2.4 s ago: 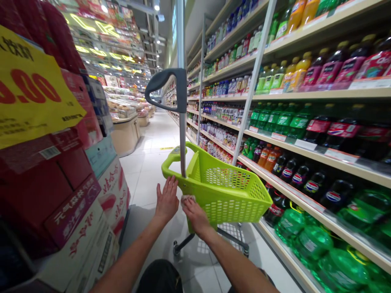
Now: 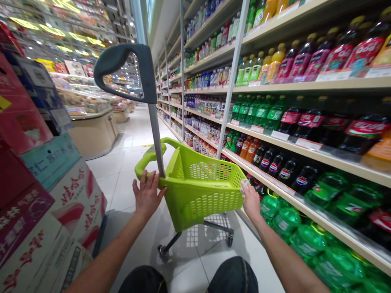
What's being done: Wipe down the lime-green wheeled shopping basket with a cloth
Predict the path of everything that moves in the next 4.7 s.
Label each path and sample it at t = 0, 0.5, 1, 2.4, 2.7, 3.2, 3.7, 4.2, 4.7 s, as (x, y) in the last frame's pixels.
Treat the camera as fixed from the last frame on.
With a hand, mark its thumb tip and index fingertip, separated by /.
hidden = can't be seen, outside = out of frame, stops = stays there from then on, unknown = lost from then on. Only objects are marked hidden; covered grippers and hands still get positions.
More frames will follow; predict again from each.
lime-green wheeled shopping basket: (194, 181) (195, 181) (201, 180) (195, 178) (193, 181) (188, 174) (183, 174) (180, 177) (176, 179)
small whitish cloth: (244, 185) (228, 183) (186, 175) (161, 151) (166, 158) (191, 176) (195, 175) (211, 171) (196, 173)
left hand: (164, 186)/(160, 173) (165, 185)/(161, 173) (166, 186)/(169, 175) (159, 180)/(160, 176) (162, 180)/(163, 177) (164, 178)/(168, 172) (171, 176)/(173, 168) (177, 178)/(182, 170) (201, 176)/(201, 167)
right hand: (246, 195)/(240, 184) (232, 193)/(225, 183) (195, 191)/(185, 178) (170, 165)/(157, 160) (172, 173)/(160, 167) (193, 189)/(186, 175) (203, 186)/(193, 176) (214, 182)/(206, 171) (192, 188)/(196, 163)

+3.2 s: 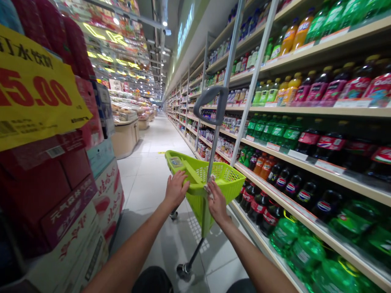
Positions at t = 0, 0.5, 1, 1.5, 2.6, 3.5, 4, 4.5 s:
lime-green wheeled shopping basket: (208, 181) (203, 181) (200, 183) (197, 184) (198, 185) (198, 185) (199, 185) (201, 185)
small whitish cloth: (210, 183) (214, 183) (229, 181) (214, 181) (217, 182) (215, 183) (206, 182) (191, 179)
left hand: (187, 182)/(190, 177) (193, 181)/(194, 174) (198, 184)/(202, 177) (220, 184)/(219, 176) (213, 187)/(218, 181) (209, 187)/(214, 182) (201, 185)/(207, 179) (189, 178)/(193, 173)
right hand: (210, 196)/(206, 182) (221, 194)/(213, 183) (231, 192)/(224, 180) (210, 194)/(215, 172) (221, 191)/(223, 175) (219, 191)/(221, 178) (221, 192)/(218, 184) (226, 191)/(222, 185)

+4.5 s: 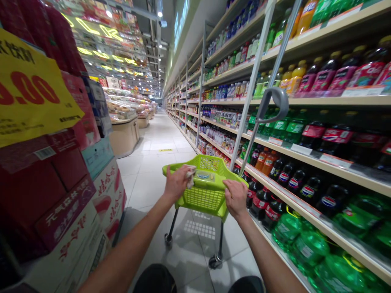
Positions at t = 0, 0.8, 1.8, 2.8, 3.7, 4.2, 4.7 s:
small whitish cloth: (190, 177) (219, 182) (202, 176) (215, 176) (204, 172) (199, 173) (212, 175)
left hand: (188, 176)/(193, 171) (215, 184)/(220, 179) (200, 177)/(205, 171) (210, 175)/(214, 170) (204, 172)/(207, 170) (199, 175)/(203, 169) (207, 179)/(212, 173)
right hand: (227, 188)/(223, 182) (229, 187)/(225, 182) (228, 188)/(229, 174) (226, 188)/(222, 179) stops

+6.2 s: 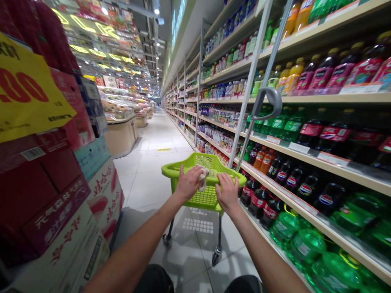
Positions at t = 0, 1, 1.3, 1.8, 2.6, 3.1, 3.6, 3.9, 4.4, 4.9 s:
lime-green wheeled shopping basket: (200, 180) (202, 181) (198, 182) (197, 186) (208, 191) (215, 195) (219, 198) stops
small whitish cloth: (203, 177) (207, 190) (213, 196) (208, 192) (222, 194) (206, 201) (193, 201) (171, 199) (172, 199) (180, 199)
left hand: (198, 179)/(203, 173) (202, 190)/(208, 183) (205, 195)/(213, 188) (204, 193)/(210, 186) (221, 195)/(224, 190) (204, 199)/(207, 196) (189, 201)/(194, 196) (169, 199)/(172, 194) (170, 199)/(174, 194) (178, 200)/(182, 195)
right hand: (217, 186)/(216, 175) (228, 182)/(224, 176) (228, 188)/(220, 185) (239, 195)/(234, 194) (232, 197)/(231, 191) (236, 202)/(235, 197) (240, 208)/(239, 200) (243, 209)/(241, 202) stops

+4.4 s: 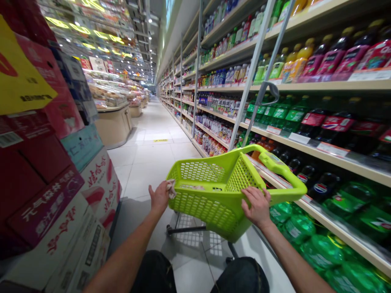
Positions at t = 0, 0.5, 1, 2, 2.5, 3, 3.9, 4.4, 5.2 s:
lime-green wheeled shopping basket: (222, 187) (221, 187) (220, 187) (220, 186) (219, 182) (216, 179) (218, 183) (217, 185) (222, 190)
small whitish cloth: (171, 188) (180, 188) (188, 188) (198, 190) (229, 182) (280, 174) (268, 189) (242, 185) (182, 215)
left hand: (169, 188)/(173, 183) (177, 190)/(181, 184) (184, 191)/(189, 184) (193, 193)/(199, 187) (227, 186)/(230, 183) (199, 194)/(200, 182) (200, 198)/(202, 183) (183, 201)/(185, 185) (164, 211)/(173, 192)
right hand: (244, 198)/(240, 191) (244, 198)/(240, 191) (243, 198)/(239, 190) (243, 196)/(240, 189) (223, 204)/(228, 185) (282, 180)/(273, 172) (271, 201)/(265, 188) (244, 199)/(237, 189) (184, 219)/(178, 216)

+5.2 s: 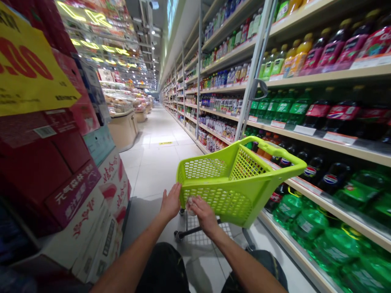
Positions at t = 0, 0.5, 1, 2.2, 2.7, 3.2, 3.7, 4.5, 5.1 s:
lime-green wheeled shopping basket: (229, 181) (228, 180) (228, 179) (223, 175) (221, 175) (221, 177) (223, 178) stops
small whitish cloth: (191, 205) (208, 193) (216, 200) (275, 176) (264, 180) (256, 185) (256, 171) (253, 171) (243, 174)
left hand: (175, 201)/(182, 185) (182, 198)/(185, 182) (210, 204)/(211, 196) (210, 187)/(210, 182) (197, 190)/(198, 174) (196, 192)/(198, 176) (197, 194)/(199, 178) (195, 196)/(200, 180) (197, 198)/(203, 182)
right hand: (194, 209)/(188, 206) (214, 202)/(206, 198) (221, 207)/(219, 198) (276, 183)/(275, 170) (268, 183)/(260, 175) (262, 191)/(253, 185) (260, 178)/(252, 170) (259, 175)/(257, 165) (247, 181)/(241, 173)

